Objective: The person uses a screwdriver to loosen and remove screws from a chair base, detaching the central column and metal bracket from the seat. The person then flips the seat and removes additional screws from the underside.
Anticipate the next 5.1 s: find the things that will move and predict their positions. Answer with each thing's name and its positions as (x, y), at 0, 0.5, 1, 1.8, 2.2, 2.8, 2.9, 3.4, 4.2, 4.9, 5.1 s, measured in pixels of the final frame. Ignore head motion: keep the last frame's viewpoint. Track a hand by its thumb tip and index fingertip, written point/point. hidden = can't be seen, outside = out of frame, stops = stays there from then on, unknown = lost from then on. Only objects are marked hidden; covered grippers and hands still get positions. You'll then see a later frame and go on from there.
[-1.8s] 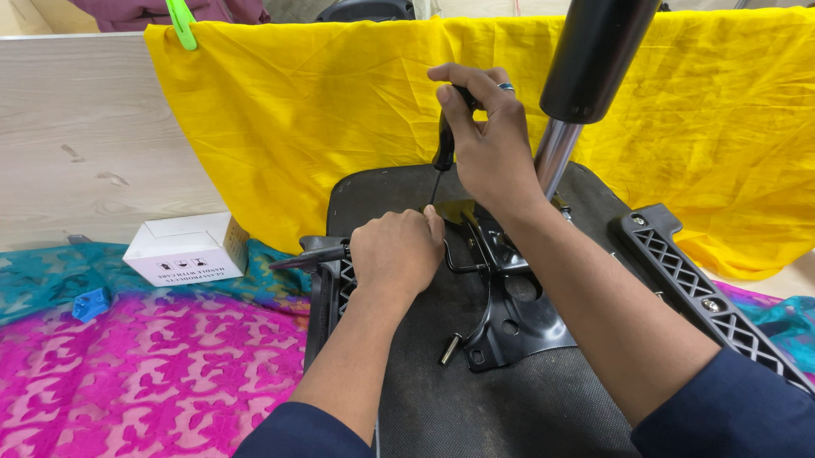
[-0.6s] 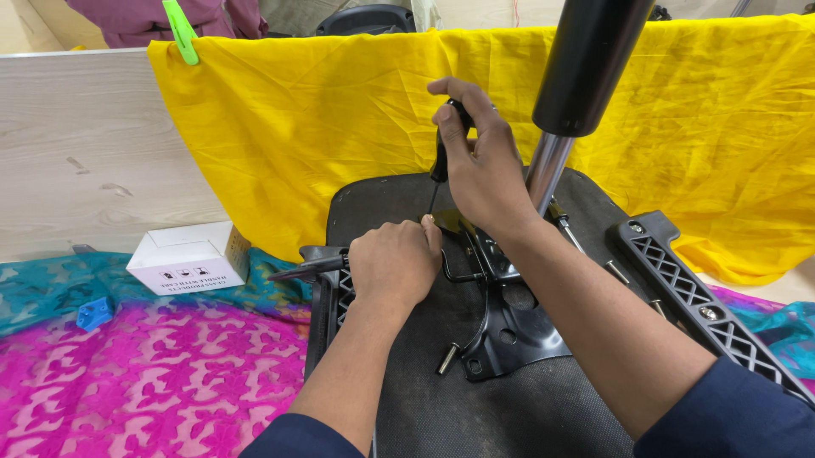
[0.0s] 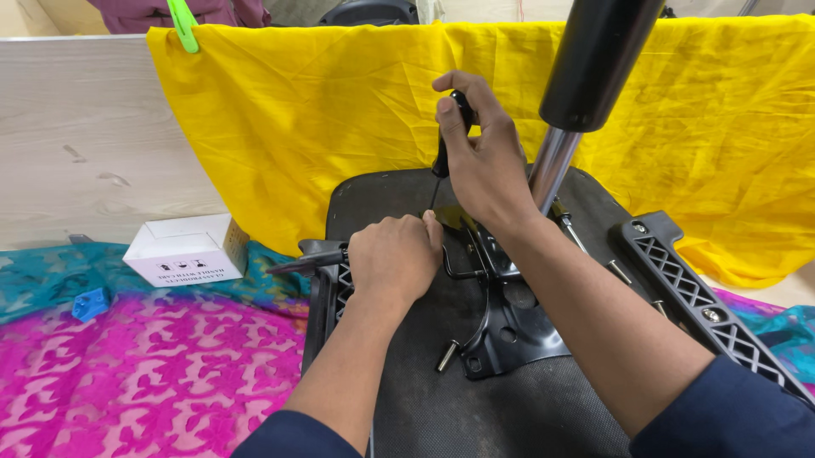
left hand: (430, 212)/(415, 250) (428, 214)/(414, 255) (428, 215)/(414, 256) (429, 215)/(413, 260) (428, 216)/(413, 258) (444, 216)/(415, 260) (441, 217)/(416, 260) (441, 218)/(417, 258) (443, 221)/(419, 260) stops
right hand: (444, 104)/(442, 90) (440, 113)/(437, 79) (447, 105)/(443, 88) (440, 103)/(436, 65) (442, 91)/(435, 57) (442, 110)/(438, 97) (428, 103)/(436, 86) (450, 112)/(453, 84) (449, 102)/(446, 76) (449, 106)/(448, 70) (448, 110)/(457, 97)

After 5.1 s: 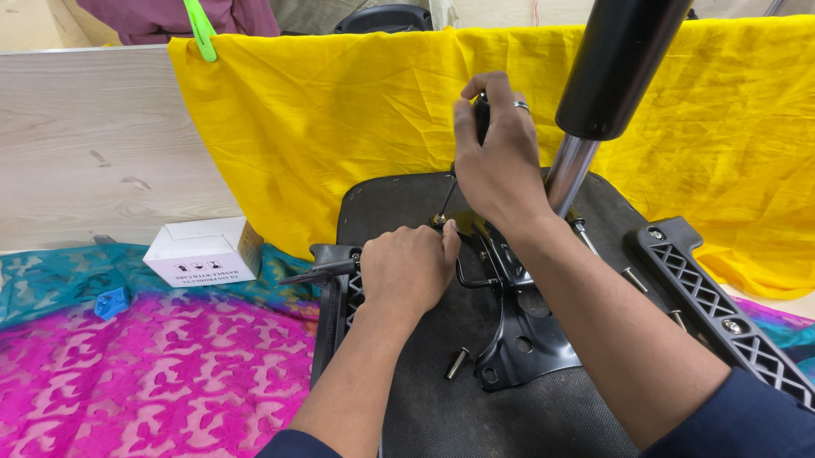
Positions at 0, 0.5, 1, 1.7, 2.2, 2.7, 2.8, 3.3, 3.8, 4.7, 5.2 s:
black-handled screwdriver: (460, 159) (460, 161) (461, 162) (457, 163) (460, 164) (458, 163) (458, 163) (450, 161) (453, 162) (444, 166) (445, 167)
right hand: (462, 112)/(472, 99) (465, 111)/(474, 109) (462, 110)/(476, 72) (444, 112)/(466, 113) (465, 117)/(476, 100) (463, 117)/(461, 106) (446, 107)/(457, 102) (436, 106)/(461, 107) (434, 110)/(462, 110) (437, 125)/(448, 104) (437, 128)/(448, 121)

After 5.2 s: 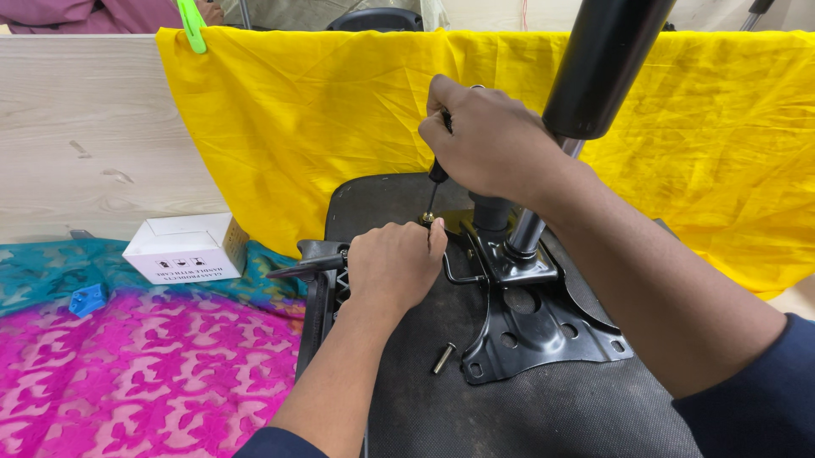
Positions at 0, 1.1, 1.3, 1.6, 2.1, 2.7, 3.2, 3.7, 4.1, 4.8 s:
right hand: (433, 124)/(443, 117) (427, 114)/(450, 95) (423, 103)/(447, 106) (428, 109)/(451, 95) (427, 132)/(465, 100) (425, 118)/(463, 107) (437, 109)/(470, 87) (434, 116)/(460, 66) (445, 118)/(454, 90) (424, 126)/(433, 74)

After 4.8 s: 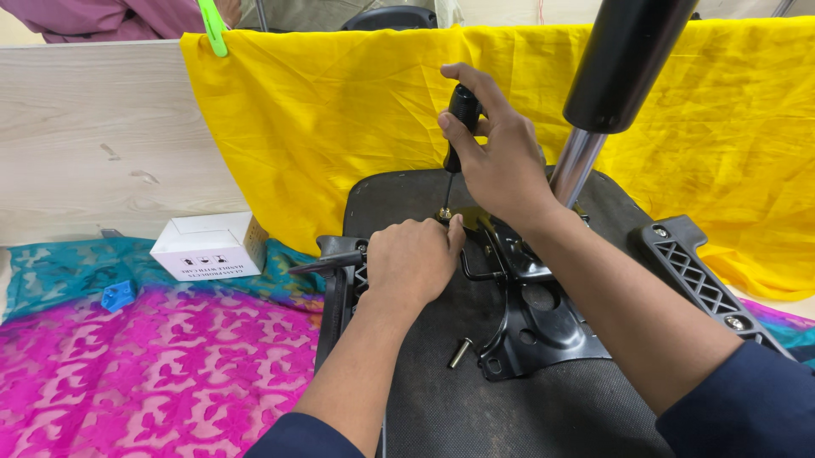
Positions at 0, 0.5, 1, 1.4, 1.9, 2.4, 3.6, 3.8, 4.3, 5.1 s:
black-handled screwdriver: (455, 150) (462, 148) (463, 146) (461, 147) (461, 148) (459, 153) (461, 157) (462, 155) (462, 157) (477, 175)
right hand: (440, 122)/(450, 70) (460, 110)/(467, 55) (459, 112)/(465, 58) (455, 108)/(457, 71) (454, 120)/(461, 70) (452, 122)/(457, 75) (457, 114)/(458, 89) (459, 111)/(454, 73) (468, 111)/(451, 82) (468, 177)/(482, 121)

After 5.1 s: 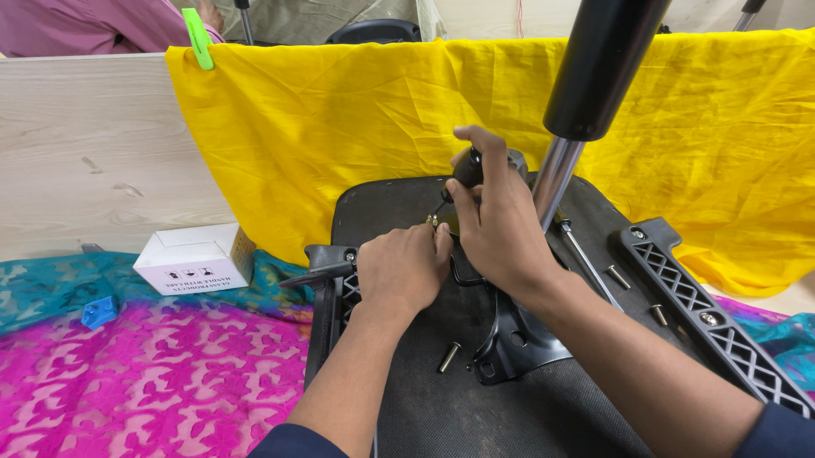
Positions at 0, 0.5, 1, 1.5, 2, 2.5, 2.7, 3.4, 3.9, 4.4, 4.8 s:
black-handled screwdriver: (458, 182) (489, 235) (469, 248) (458, 264) (457, 273) stops
left hand: (442, 227)/(427, 258) (429, 220)/(415, 211) (432, 219)/(432, 216) (436, 216)/(424, 213) (427, 212)/(433, 211) (433, 208)/(428, 204) (427, 211)/(431, 211) (427, 210)/(430, 211) (425, 213)/(432, 211) (429, 214)/(426, 207) (439, 212)/(422, 207)
right hand: (450, 184)/(461, 129) (468, 235)/(496, 216) (451, 258)/(464, 248) (444, 282)/(445, 270) (446, 287)/(440, 273) stops

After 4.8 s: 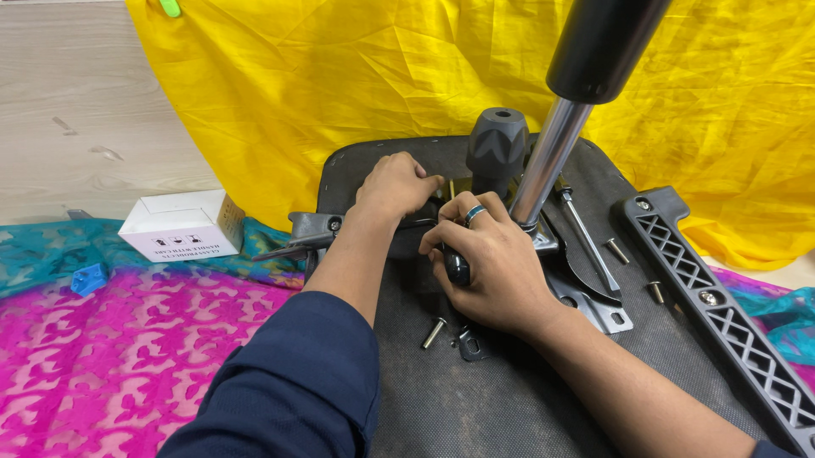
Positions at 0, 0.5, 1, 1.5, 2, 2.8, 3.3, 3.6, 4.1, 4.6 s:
black-handled screwdriver: (452, 254) (452, 254) (453, 255) (452, 256) (453, 256) (451, 254) (453, 256) (453, 256) (456, 255) (468, 240)
metal screw: hidden hidden hidden hidden hidden (432, 187) (433, 188) (433, 185) (432, 178) (431, 171)
left hand: (438, 182)/(419, 176) (439, 185)/(419, 176) (434, 179)/(421, 161) (438, 181)/(423, 185) (433, 181)/(424, 186) (431, 185)/(424, 187) (428, 183)/(424, 186) (435, 180)/(416, 188) (428, 166)/(413, 175) (442, 161)/(428, 170)
right hand: (440, 265)/(434, 253) (441, 265)/(434, 254) (441, 266)/(434, 254) (441, 266)/(434, 255) (440, 265)/(433, 254) (439, 266)/(432, 254) (440, 264)/(433, 251) (440, 265)/(434, 254) (438, 263)/(430, 253) (445, 254)/(455, 232)

